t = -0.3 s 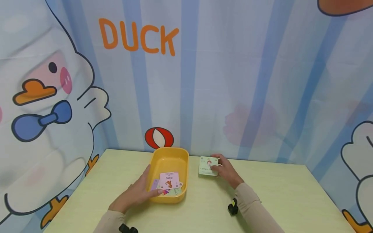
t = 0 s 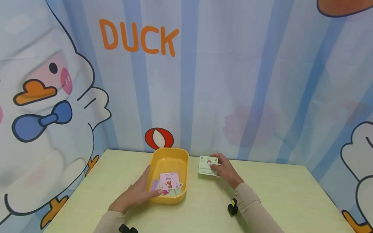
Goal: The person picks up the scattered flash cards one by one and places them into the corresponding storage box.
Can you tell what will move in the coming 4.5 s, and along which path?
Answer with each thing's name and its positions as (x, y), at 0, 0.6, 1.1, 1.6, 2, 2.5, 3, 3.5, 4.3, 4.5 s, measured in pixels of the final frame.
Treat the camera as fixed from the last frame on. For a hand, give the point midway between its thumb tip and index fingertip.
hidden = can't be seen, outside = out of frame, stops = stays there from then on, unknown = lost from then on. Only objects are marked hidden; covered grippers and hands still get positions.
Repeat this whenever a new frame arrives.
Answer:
light green flash card: (208, 165) (207, 164) (204, 163) (201, 163) (198, 162) (193, 162) (190, 163) (188, 163) (184, 165) (184, 166)
right hand: (208, 156) (207, 155) (204, 154) (202, 154) (198, 153) (194, 153) (191, 154) (189, 154) (185, 156) (184, 156)

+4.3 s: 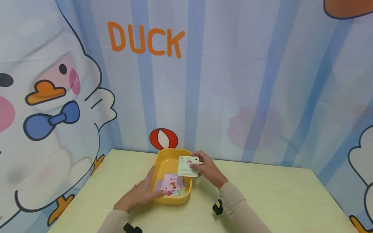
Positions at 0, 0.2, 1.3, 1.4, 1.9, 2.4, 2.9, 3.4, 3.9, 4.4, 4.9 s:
light green flash card: (188, 166) (188, 167) (184, 170) (184, 170) (181, 171) (178, 172) (176, 172) (175, 173) (174, 174) stops
right hand: (189, 157) (189, 157) (185, 160) (185, 160) (182, 161) (180, 162) (178, 162) (177, 163) stops

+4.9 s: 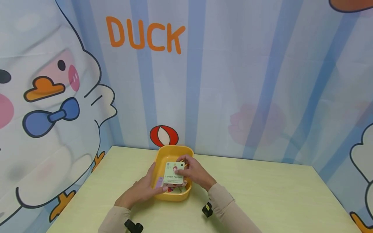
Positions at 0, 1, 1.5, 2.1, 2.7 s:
light green flash card: (174, 173) (174, 174) (175, 174) (175, 176) (176, 183)

